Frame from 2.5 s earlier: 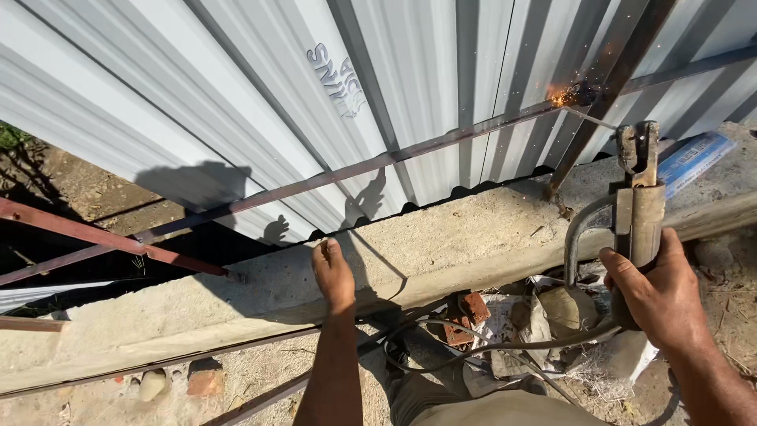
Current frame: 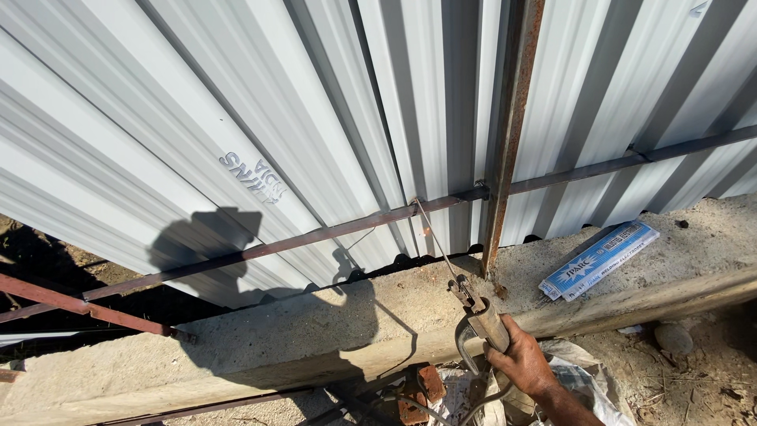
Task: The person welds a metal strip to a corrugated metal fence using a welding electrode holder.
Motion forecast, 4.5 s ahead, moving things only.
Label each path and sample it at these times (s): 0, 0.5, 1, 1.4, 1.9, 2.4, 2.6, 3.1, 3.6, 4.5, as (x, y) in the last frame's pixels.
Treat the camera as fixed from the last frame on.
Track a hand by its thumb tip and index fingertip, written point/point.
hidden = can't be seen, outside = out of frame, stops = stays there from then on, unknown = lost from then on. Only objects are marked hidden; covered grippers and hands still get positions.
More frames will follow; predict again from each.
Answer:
welding electrode holder with rod: (484, 322) (492, 341) (501, 360) (532, 385) (606, 365) (693, 365) (637, 339) (589, 317) (591, 323) (618, 330)

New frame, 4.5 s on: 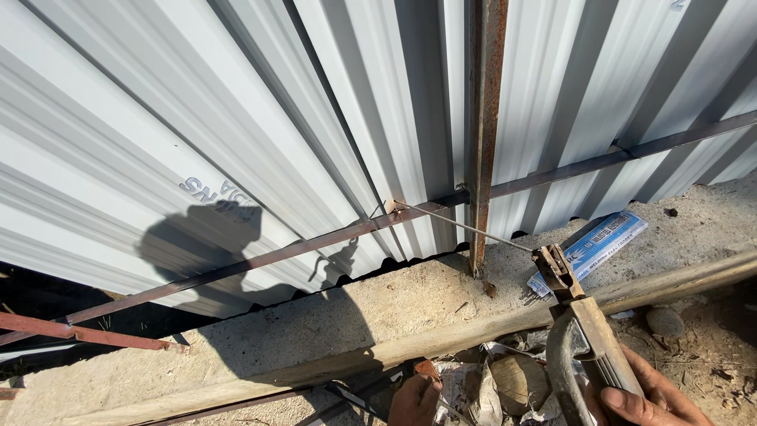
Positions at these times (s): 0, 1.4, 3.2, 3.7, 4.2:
welding electrode holder with rod: (595, 335) (571, 329) (568, 333) outside hidden
left hand: (438, 381)/(436, 391) (434, 381)/(436, 388) (432, 379)/(433, 387) (383, 376)/(390, 383) (365, 375)/(367, 383)
right hand: (614, 393)/(597, 345) (580, 374)/(570, 336) (579, 384)/(564, 345) outside unknown

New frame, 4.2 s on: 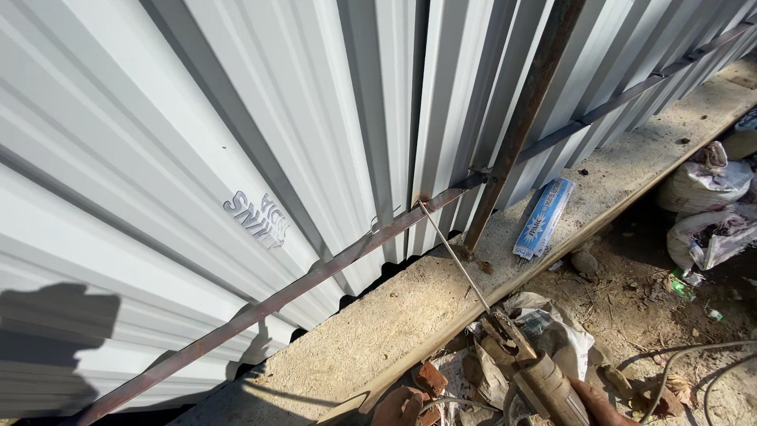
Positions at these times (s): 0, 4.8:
left hand: (422, 391)/(423, 400) (386, 415)/(377, 407)

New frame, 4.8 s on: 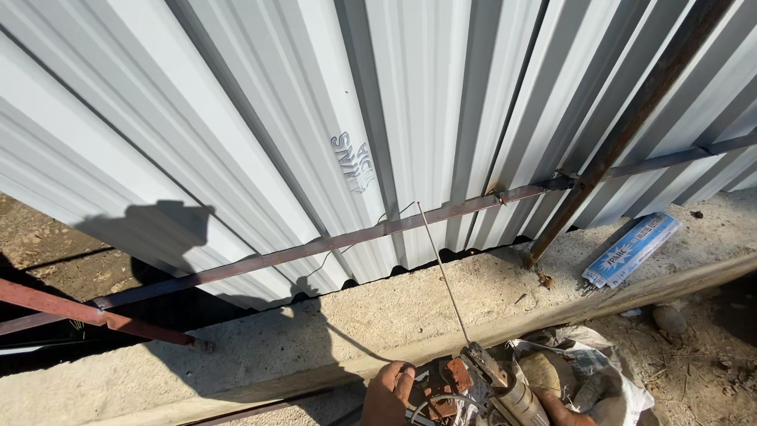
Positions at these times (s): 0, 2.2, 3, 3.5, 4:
welding electrode holder with rod: hidden (517, 411) (511, 399) (528, 365) (490, 362)
left hand: (412, 368)/(404, 363) outside outside (420, 383)/(410, 401) (408, 340)/(380, 333)

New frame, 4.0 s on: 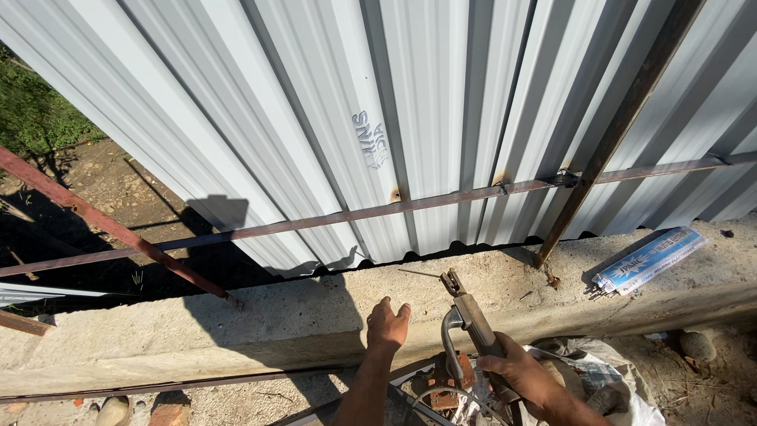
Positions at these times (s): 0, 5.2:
welding electrode holder with rod: (475, 325) (356, 341)
left hand: (406, 303)/(384, 298) (336, 411)/(331, 422)
right hand: (479, 361)/(478, 345) (373, 376)/(369, 329)

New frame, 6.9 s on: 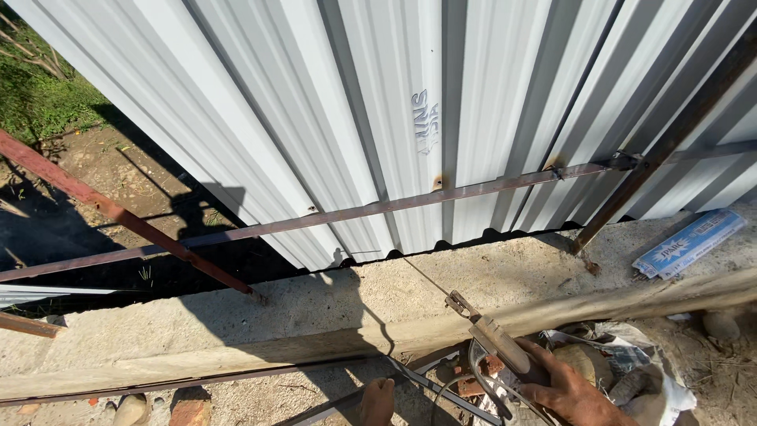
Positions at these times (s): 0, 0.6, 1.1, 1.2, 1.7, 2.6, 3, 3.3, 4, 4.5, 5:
welding electrode holder with rod: (499, 344) (540, 323) (525, 319) (530, 322) (549, 334) (536, 333) (538, 334) (537, 328) (513, 291) (507, 298) (508, 302)
left hand: (391, 377)/(387, 382) (457, 337)/(449, 332) (449, 347)/(444, 344) (441, 349)/(436, 348) (441, 357)/(436, 354) (426, 356)/(423, 356) (433, 358)/(429, 356) (433, 347)/(427, 344) (459, 296)/(463, 306) (480, 310)/(468, 302) (485, 316)/(471, 307)
right hand: (521, 385)/(515, 342) (561, 369)/(552, 324) (535, 346)/(535, 326) (537, 348)/(532, 337) (550, 348)/(548, 350) (534, 355)/(544, 342) (537, 359)/(538, 350) (535, 351)/(535, 344) (510, 302)/(512, 299) (505, 313)/(510, 308) (505, 318)/(510, 313)

